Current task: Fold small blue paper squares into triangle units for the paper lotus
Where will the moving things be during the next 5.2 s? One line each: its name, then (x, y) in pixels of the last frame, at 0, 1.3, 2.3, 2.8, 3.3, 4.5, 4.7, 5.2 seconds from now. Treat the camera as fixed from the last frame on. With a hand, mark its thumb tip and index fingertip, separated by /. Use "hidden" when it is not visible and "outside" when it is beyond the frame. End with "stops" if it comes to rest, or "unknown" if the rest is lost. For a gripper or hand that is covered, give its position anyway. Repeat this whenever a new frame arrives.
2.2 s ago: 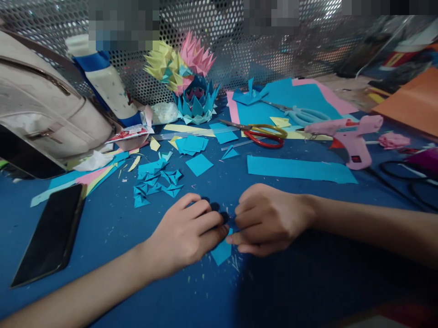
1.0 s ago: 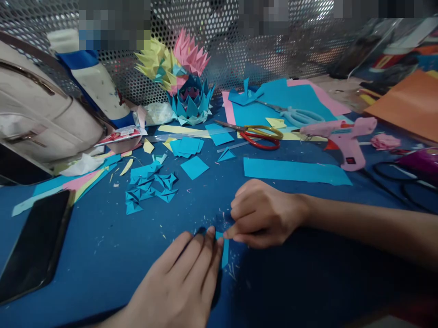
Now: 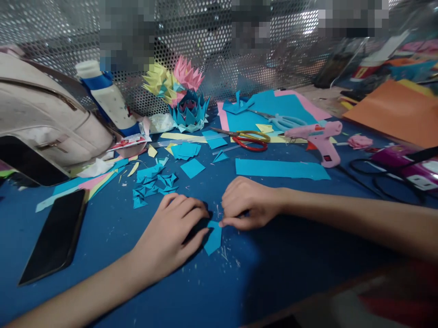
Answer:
small blue paper square: (214, 237) (207, 206) (211, 218) stops
left hand: (207, 224)/(213, 220) (203, 207)/(203, 198) (204, 240)/(216, 227) stops
right hand: (223, 224)/(238, 226) (216, 217)/(222, 219) (211, 215)/(214, 210) (214, 216)/(212, 215) (218, 220)/(211, 217) (219, 220)/(215, 218) stops

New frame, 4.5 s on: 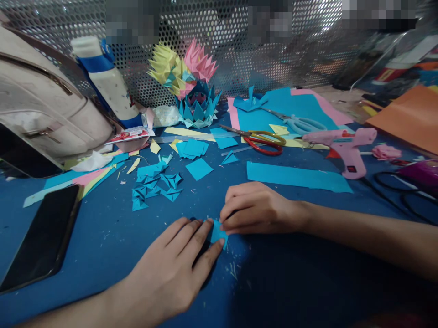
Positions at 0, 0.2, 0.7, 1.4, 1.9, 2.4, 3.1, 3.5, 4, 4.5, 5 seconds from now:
small blue paper square: (218, 233) (218, 232) (217, 233) (218, 232) (217, 233) (217, 232) (216, 232) (216, 233) (218, 232) (222, 231) (227, 257)
left hand: (208, 258)/(222, 240) (209, 255)/(223, 240) (209, 257)/(224, 239) (209, 264)/(223, 244) (210, 262)/(223, 243) (211, 261)/(225, 241) (209, 261)/(228, 236) (209, 261)/(227, 237) (208, 263)/(225, 238) (216, 250)/(222, 233) (223, 247)/(224, 246)
right hand: (230, 235)/(225, 232) (230, 236)/(225, 232) (231, 237)/(225, 233) (232, 236)/(225, 231) (231, 236)/(224, 231) (232, 238)/(225, 233) (231, 239)/(226, 234) (234, 241)/(231, 236) (243, 238)/(249, 241) (238, 216)/(245, 233) (226, 216)/(226, 222)

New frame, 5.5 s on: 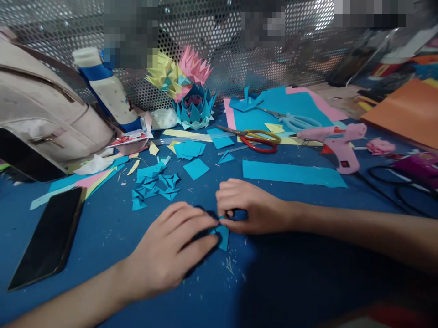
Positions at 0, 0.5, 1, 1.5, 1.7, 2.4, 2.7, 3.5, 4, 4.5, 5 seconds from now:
left hand: (206, 245)/(220, 237) (211, 269)/(225, 248) (208, 266)/(224, 248) (209, 265)/(223, 247) (208, 267)/(223, 248) stops
right hand: (219, 222)/(230, 223) (219, 234)/(226, 225) (220, 222)/(218, 225) (219, 223)/(220, 228) (222, 226)/(221, 231) (222, 227)/(222, 230) (222, 228)/(221, 231) (232, 227)/(220, 229) (230, 230)/(221, 229) (226, 224)/(220, 224) (228, 228)/(219, 228)

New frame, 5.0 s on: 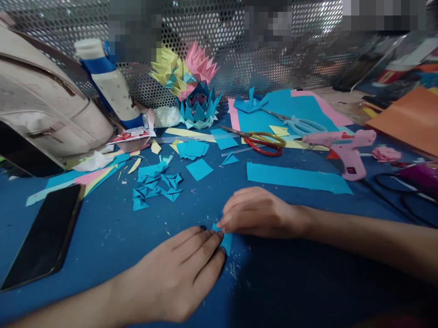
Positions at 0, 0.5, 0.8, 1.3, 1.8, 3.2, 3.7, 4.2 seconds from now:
left hand: (211, 275)/(225, 253) (212, 272)/(226, 252) (215, 268)/(226, 251) (206, 254)/(219, 249) (217, 258)/(226, 249) stops
right hand: (234, 233)/(224, 233) (235, 235)/(220, 232) (229, 228)/(214, 226) (227, 238)/(228, 237) (224, 226)/(227, 229) (231, 233)/(235, 235) (225, 224)/(224, 230) (227, 231)/(213, 231)

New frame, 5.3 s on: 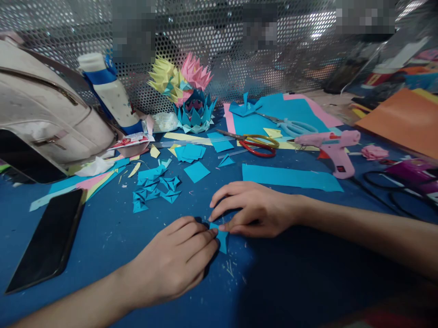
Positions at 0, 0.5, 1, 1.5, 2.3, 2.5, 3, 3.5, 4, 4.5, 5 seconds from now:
left hand: (211, 256)/(222, 243) (210, 255)/(223, 243) (208, 246)/(217, 240) (211, 273)/(214, 256) (214, 261)/(220, 239) (214, 258)/(221, 235) (212, 262)/(216, 249) (209, 258)/(225, 243) (205, 263)/(228, 262) (204, 260)/(229, 252) (205, 265)/(235, 251)
right hand: (231, 234)/(229, 236) (229, 233)/(228, 235) (224, 231)/(210, 228) (227, 236)/(215, 231) (230, 243)/(229, 236) (229, 233)/(228, 227) (228, 230)/(232, 227) stops

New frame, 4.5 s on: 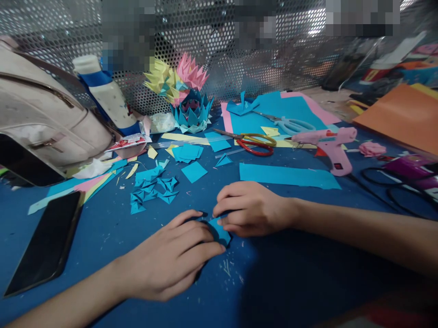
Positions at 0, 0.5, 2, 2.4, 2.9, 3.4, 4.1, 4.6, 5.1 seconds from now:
small blue paper square: (220, 232) (220, 234) (219, 236) (219, 234) (219, 235) (219, 236) (219, 236) (221, 237) (221, 242)
left hand: (200, 260)/(225, 252) (201, 265)/(230, 251) (216, 278)/(219, 247) (216, 266)/(217, 236) (216, 265)/(215, 236) (216, 264)/(215, 234) (213, 261)/(215, 238) (211, 268)/(217, 249) (213, 279)/(219, 258)
right hand: (224, 231)/(227, 227) (224, 231)/(228, 227) (216, 219)/(222, 220) (215, 218)/(217, 217) (221, 221)/(219, 220) (222, 218)/(217, 222) (214, 218)/(219, 216) (215, 224)/(216, 218) (214, 227)/(217, 226)

